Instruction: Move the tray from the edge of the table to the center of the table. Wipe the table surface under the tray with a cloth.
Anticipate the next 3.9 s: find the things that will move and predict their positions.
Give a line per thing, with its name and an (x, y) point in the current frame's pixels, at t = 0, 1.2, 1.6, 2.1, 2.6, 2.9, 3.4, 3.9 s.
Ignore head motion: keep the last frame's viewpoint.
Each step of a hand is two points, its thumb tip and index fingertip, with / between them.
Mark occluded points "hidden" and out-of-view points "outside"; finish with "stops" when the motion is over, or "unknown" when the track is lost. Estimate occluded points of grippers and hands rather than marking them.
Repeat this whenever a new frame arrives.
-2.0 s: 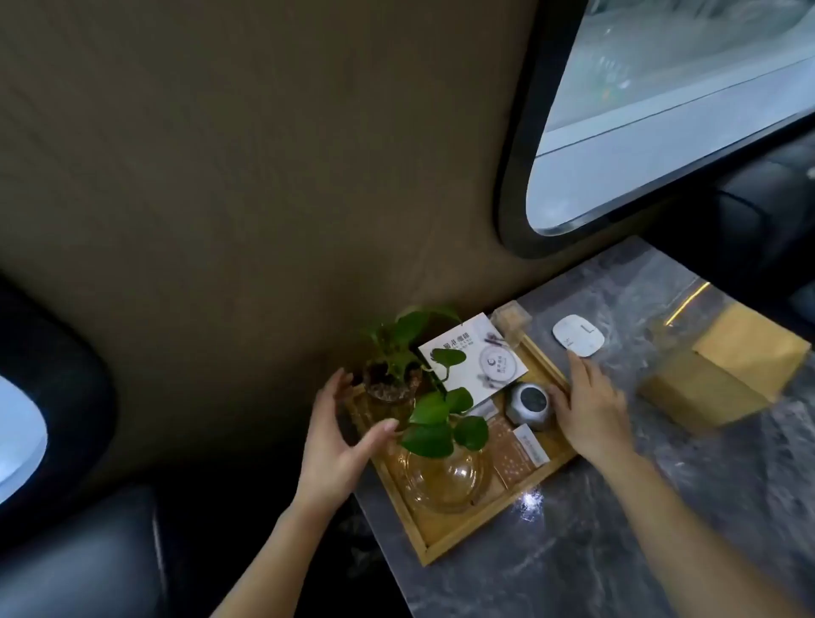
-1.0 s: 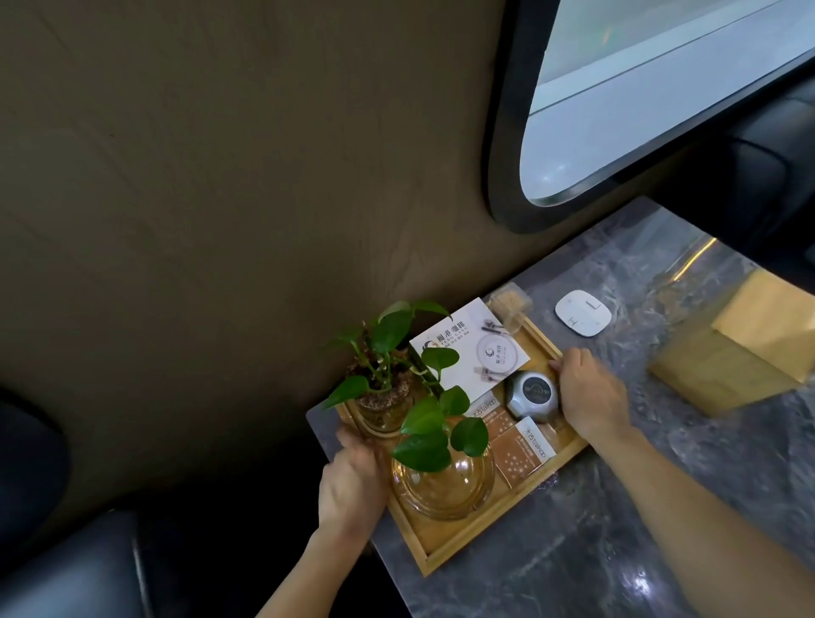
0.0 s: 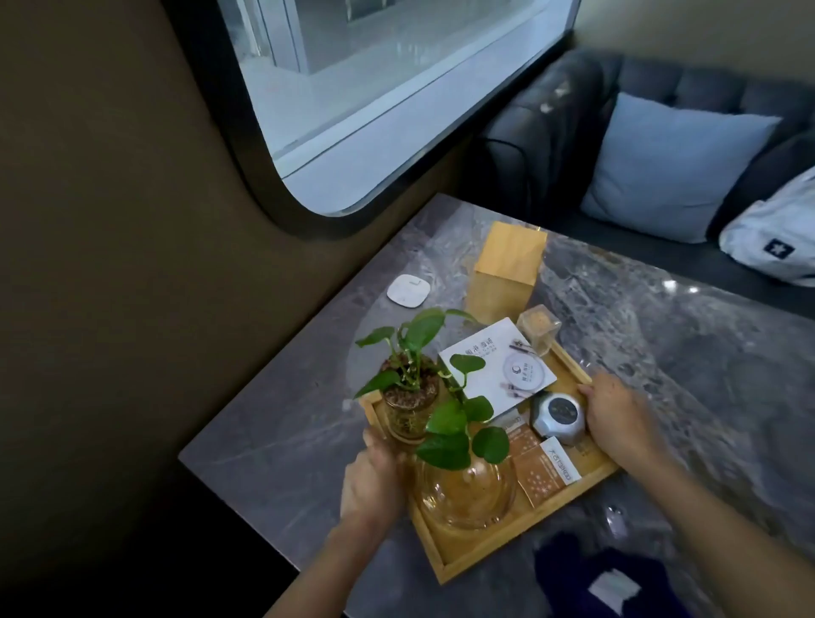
wooden tray with plant and small items: (490, 446) (576, 431) (582, 423) stops
purple cloth: (605, 584) (605, 584) (605, 584) (590, 607) (545, 592) (463, 504) (426, 393) (432, 382)
left hand: (392, 449)/(380, 441) (476, 388)/(464, 389) (471, 415)/(459, 403) (391, 462)/(345, 430) (374, 461)/(337, 436) (336, 436)/(297, 410) (337, 434)/(298, 409) (305, 423)/(276, 404)
right hand: (581, 382)/(591, 399) (681, 420)/(695, 433) (664, 434)/(669, 439) outside/(540, 553) (523, 612)/(497, 547) (441, 512)/(427, 465) (404, 390)/(403, 353) (410, 382)/(413, 356)

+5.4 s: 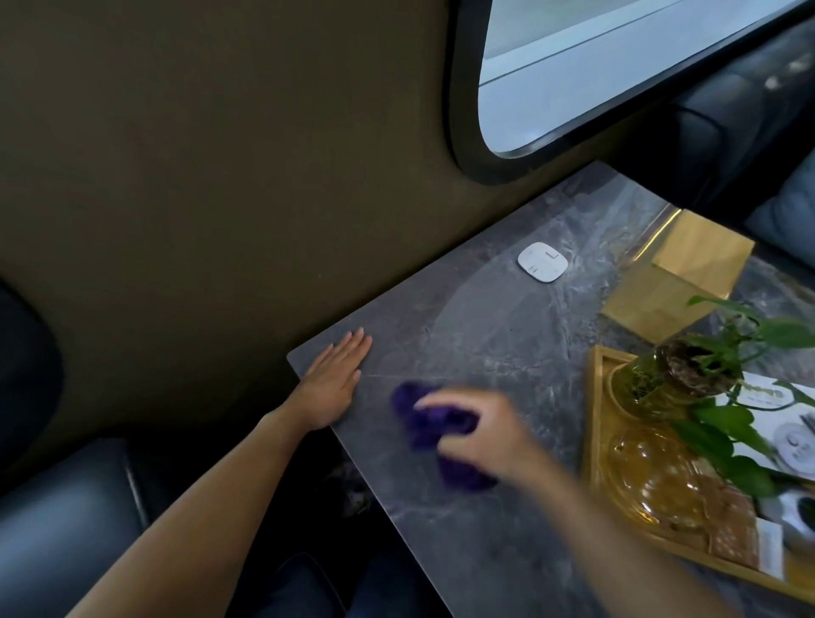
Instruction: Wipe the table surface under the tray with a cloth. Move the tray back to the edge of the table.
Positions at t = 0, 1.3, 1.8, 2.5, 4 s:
wooden tray with plant and small items: (713, 469) (713, 469) (713, 469) (713, 469) (599, 455)
purple cloth: (441, 433) (400, 582) outside (637, 594) (637, 594)
left hand: (359, 363)/(367, 330) (378, 369)/(366, 333) (479, 398)/(453, 357) (565, 417)/(539, 404) (490, 421)/(473, 412)
right hand: (438, 445)/(412, 406) (421, 598)/(381, 544) outside/(605, 587) outside (735, 442)/(738, 465)

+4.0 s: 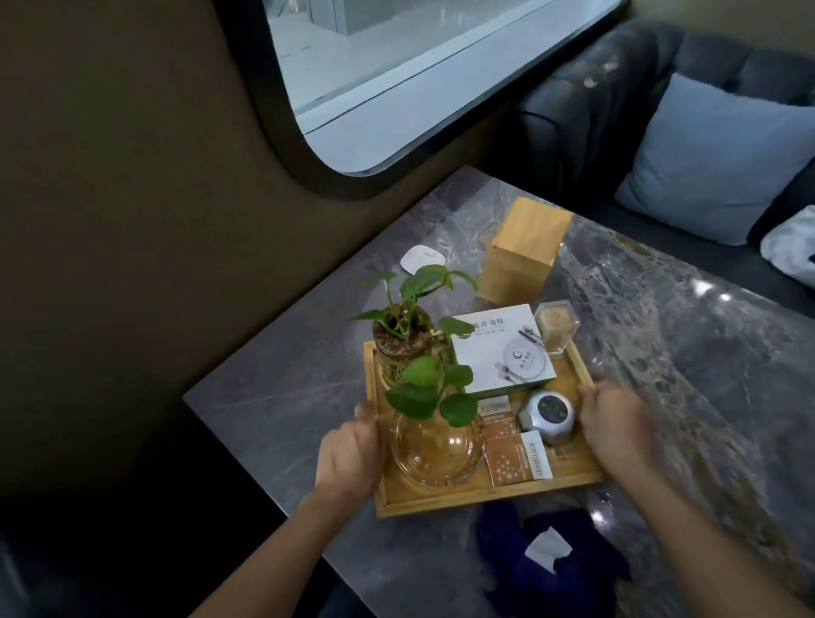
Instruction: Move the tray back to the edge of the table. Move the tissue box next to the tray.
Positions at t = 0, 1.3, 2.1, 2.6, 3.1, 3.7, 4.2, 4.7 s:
wooden tray with plant and small items: (481, 420) (366, 405) (312, 369) stops
wooden tissue box: (525, 251) (525, 251) (525, 251) (525, 251) (525, 251) (525, 251) (523, 254) (491, 277)
left hand: (381, 413)/(370, 409) (383, 503)/(272, 460) (325, 455)/(221, 415) (321, 451)/(224, 417) (412, 455)/(392, 415) (444, 440)/(423, 422) (443, 435)/(421, 412) (439, 430)/(420, 412)
right hand: (588, 383)/(597, 402) (450, 422)/(458, 334) (397, 378)/(402, 300) (400, 369)/(404, 306) (445, 329)/(454, 303) (505, 233)/(559, 218) (492, 242)/(551, 232) (525, 284)/(529, 283)

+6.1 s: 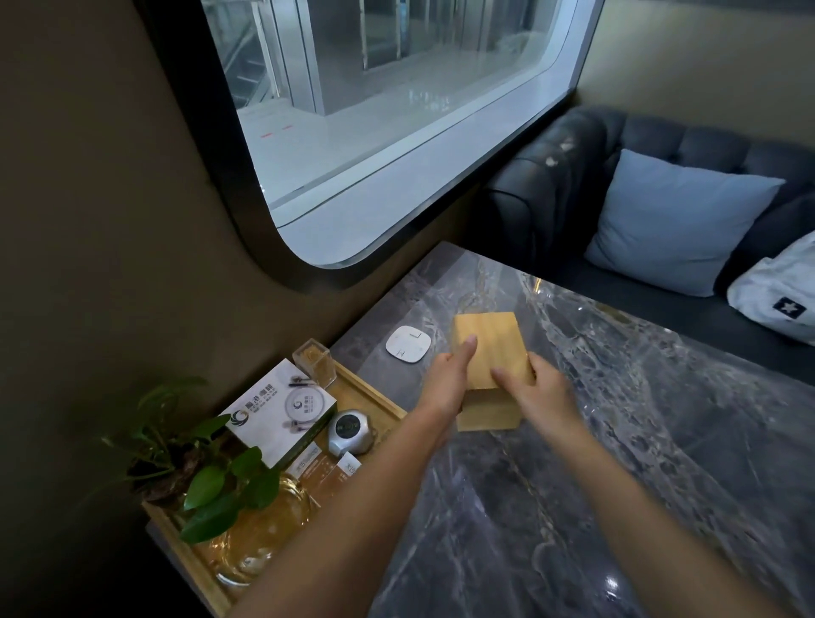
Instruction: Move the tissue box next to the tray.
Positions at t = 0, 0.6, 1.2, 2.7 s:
wooden tissue box: (490, 367) (462, 380) (450, 364) (364, 329)
left hand: (481, 333)/(483, 360) (476, 354)/(454, 383) (422, 338)/(425, 347) (386, 351)/(359, 314)
right hand: (491, 363)/(506, 359) (488, 370)/(487, 361) (463, 371)/(468, 374) (396, 313)/(403, 315)

